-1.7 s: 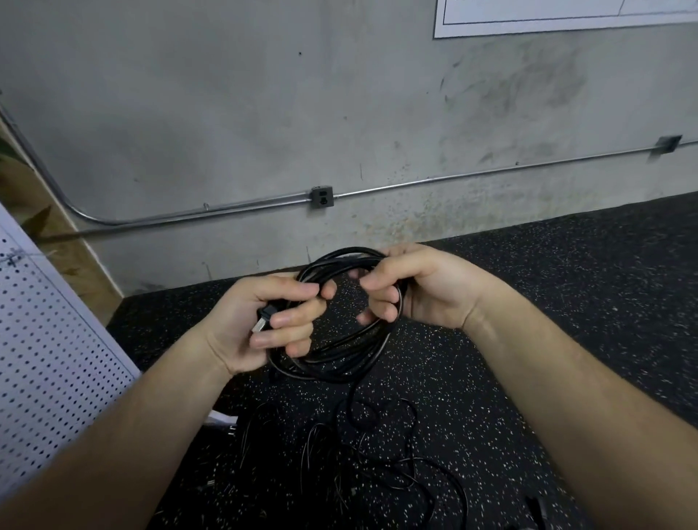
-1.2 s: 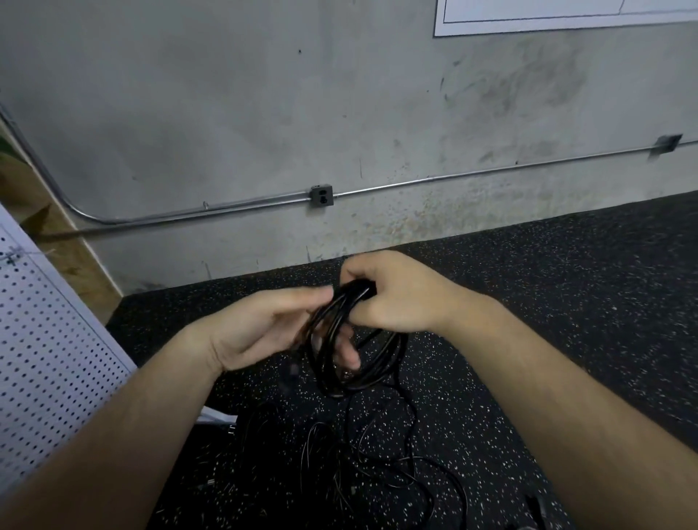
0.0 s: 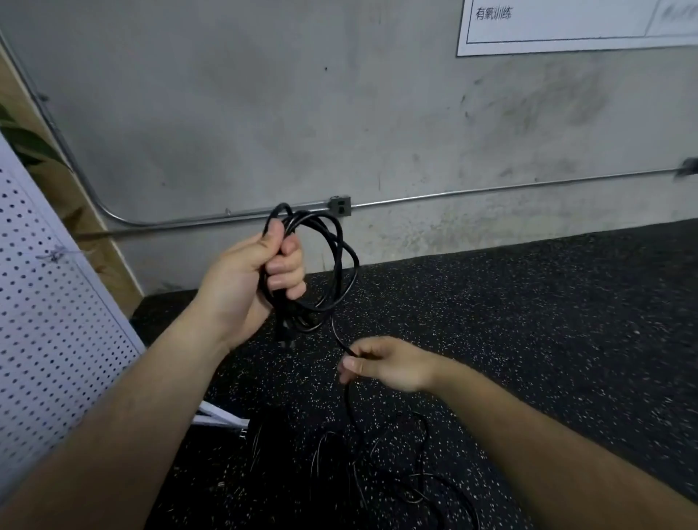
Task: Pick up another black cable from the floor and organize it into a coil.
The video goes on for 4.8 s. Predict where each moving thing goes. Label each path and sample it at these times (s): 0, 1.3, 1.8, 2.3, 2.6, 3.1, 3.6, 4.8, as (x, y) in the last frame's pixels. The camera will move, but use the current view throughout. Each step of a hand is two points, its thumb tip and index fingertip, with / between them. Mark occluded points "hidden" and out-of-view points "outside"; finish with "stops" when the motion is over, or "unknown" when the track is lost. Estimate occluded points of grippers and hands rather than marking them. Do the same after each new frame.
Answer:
black power cable: (311, 273) (354, 306) (303, 269) (259, 266) (284, 281) (349, 326) (304, 290) (350, 342)
left hand: (284, 224)/(288, 252) (339, 263)/(348, 290) (251, 206)/(263, 233) (230, 215)/(244, 227) (271, 230)/(284, 246) (350, 248)/(339, 298) (263, 209)/(273, 247) (373, 309)/(369, 310)
right hand: (343, 360)/(341, 368) (365, 241)/(372, 251) (370, 329)/(380, 351) (360, 307)/(364, 331) (330, 349)/(340, 362) (334, 285)/(377, 278) (393, 295)/(394, 313) (359, 287)/(356, 247)

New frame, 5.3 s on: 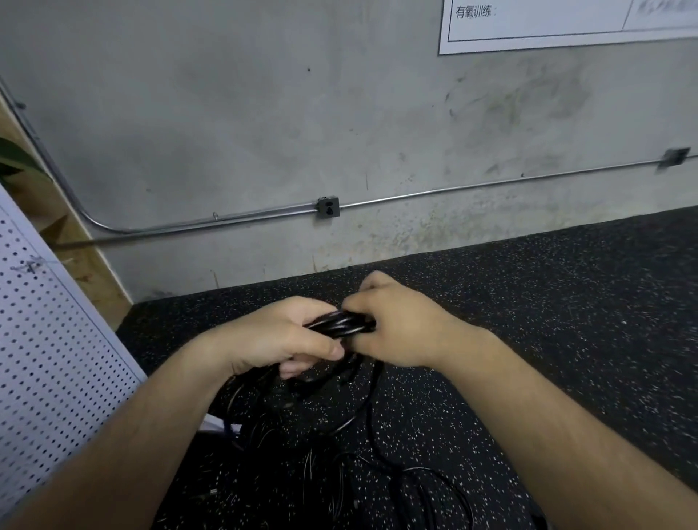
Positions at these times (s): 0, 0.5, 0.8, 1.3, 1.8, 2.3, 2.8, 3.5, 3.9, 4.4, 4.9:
black power cable: (322, 361) (353, 309) (349, 321) (341, 323) (338, 321) (344, 370) (351, 372) (336, 351) (312, 310) (253, 291) (255, 292)
left hand: (342, 358)/(338, 350) (345, 305)/(327, 286) (310, 316)/(314, 300) (308, 317)/(302, 307) (315, 311)/(292, 286) (353, 309)/(350, 326) (350, 315)/(366, 356) (313, 287)/(345, 338) (285, 259)/(283, 286) (227, 238)/(231, 261) (227, 234)/(237, 254)
right hand: (342, 341)/(347, 334) (360, 270)/(367, 273) (353, 303)/(363, 303) (348, 304)/(378, 304) (357, 299)/(383, 296) (348, 323)/(351, 319) (358, 342)/(346, 313) (333, 300)/(324, 301) (372, 300)/(343, 261) (332, 381)/(328, 396) (355, 328)/(376, 339)

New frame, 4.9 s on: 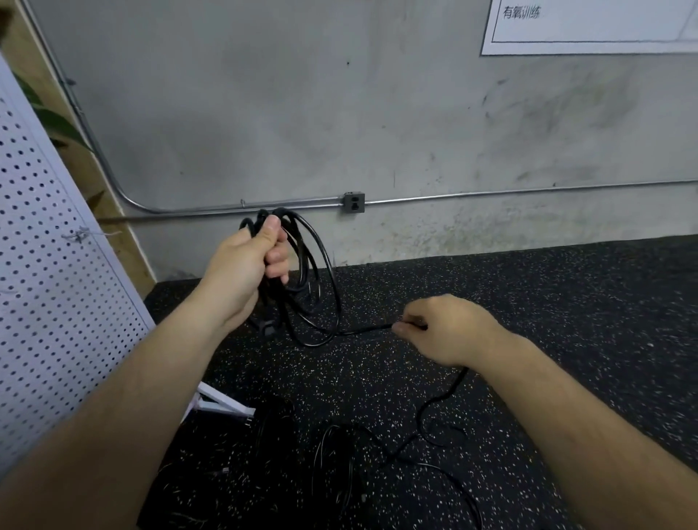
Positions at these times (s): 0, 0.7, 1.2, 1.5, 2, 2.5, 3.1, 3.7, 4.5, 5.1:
black power cable: (297, 278) (339, 305) (332, 296) (297, 264) (325, 281) (354, 340) (366, 321) (387, 331) (384, 349) (352, 284)
left hand: (276, 219)/(284, 239) (356, 269)/(363, 286) (304, 219)/(313, 243) (241, 196)/(240, 218) (308, 220)/(269, 247) (365, 289)/(311, 291) (367, 267)/(349, 269) (398, 316)/(388, 317) (403, 322)/(401, 319) (357, 270)/(348, 269)
right hand: (390, 323)/(410, 335) (347, 304)/(364, 285) (391, 306)/(390, 328) (394, 328)/(386, 351) (351, 357)/(360, 364) (362, 311)/(353, 293) (365, 254)/(384, 271) (403, 282)/(401, 271) (401, 295)/(386, 277) (399, 326)/(375, 299)

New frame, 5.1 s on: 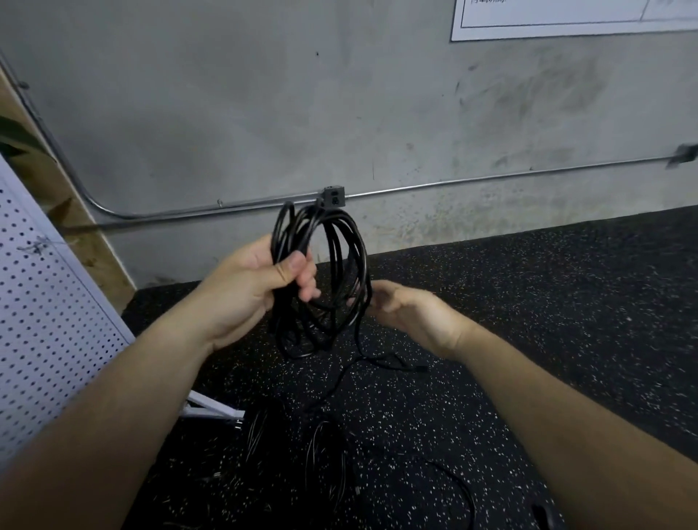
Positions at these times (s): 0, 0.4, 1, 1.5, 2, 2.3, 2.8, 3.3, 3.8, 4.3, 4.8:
black power cable: (321, 280) (282, 258) (278, 263) (268, 262) (316, 287) (312, 282) (312, 281) (281, 269) (298, 264) (330, 292) (286, 276)
left hand: (319, 265)/(313, 265) (265, 233)/(263, 238) (269, 239)/(275, 248) (257, 238)/(264, 245) (311, 264)/(320, 265) (302, 248)/(312, 249) (300, 252)/(307, 255) (271, 239)/(277, 238) (303, 247)/(308, 245) (348, 285)/(347, 277) (292, 254)/(298, 255)
right hand: (372, 318)/(351, 293) (341, 355)/(354, 369) (329, 337)/(352, 349) (411, 315)/(395, 300) (381, 317)/(351, 275) (384, 331)/(352, 324) (380, 271)/(379, 274) (402, 284)/(420, 242) (356, 328)/(331, 332) (340, 294)/(372, 271) (388, 257)/(377, 264)

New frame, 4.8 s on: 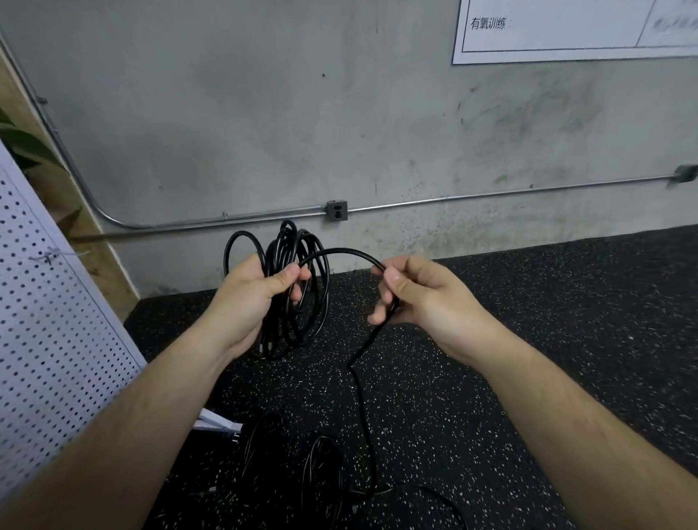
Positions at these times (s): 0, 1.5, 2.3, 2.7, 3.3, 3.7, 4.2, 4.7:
black power cable: (288, 291) (298, 278) (289, 281) (286, 271) (278, 266) (296, 276) (272, 284) (330, 304)
left hand: (294, 269)/(300, 270) (275, 251)/(281, 246) (292, 258)/(299, 256) (284, 248)/(293, 245) (258, 240)/(263, 241) (300, 259)/(304, 261) (284, 266)/(287, 267) (340, 297)/(341, 294)
right hand: (387, 274)/(377, 281) (337, 380)/(349, 350) (334, 367)/(317, 354) (338, 345)/(351, 342) (386, 317)/(393, 327) (356, 329)/(369, 340) (400, 325)/(414, 336) (338, 334)/(356, 339)

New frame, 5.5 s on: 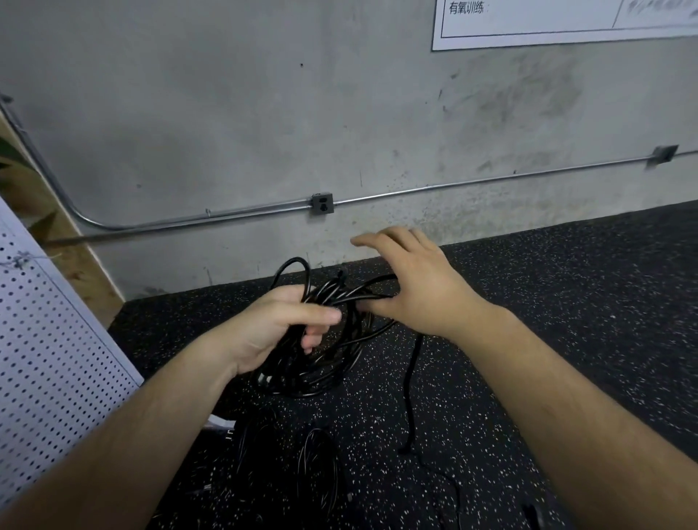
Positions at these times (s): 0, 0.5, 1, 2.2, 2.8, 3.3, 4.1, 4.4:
black power cable: (321, 332) (323, 352) (345, 335) (246, 299) (260, 293) (266, 288) (301, 300) (319, 327)
left hand: (342, 320)/(333, 318) (332, 334)/(317, 324) (343, 307)/(338, 306) (216, 254)/(204, 270) (254, 240)/(248, 265) (260, 240)/(247, 251) (316, 294)/(316, 284) (330, 284)/(331, 293)
right hand: (357, 305)/(352, 239) (348, 338)/(345, 324) (335, 291)/(336, 285) (344, 352)/(358, 367) (318, 355)/(343, 372) (373, 337)/(383, 355) (301, 311)/(325, 319) (322, 288)/(355, 278)

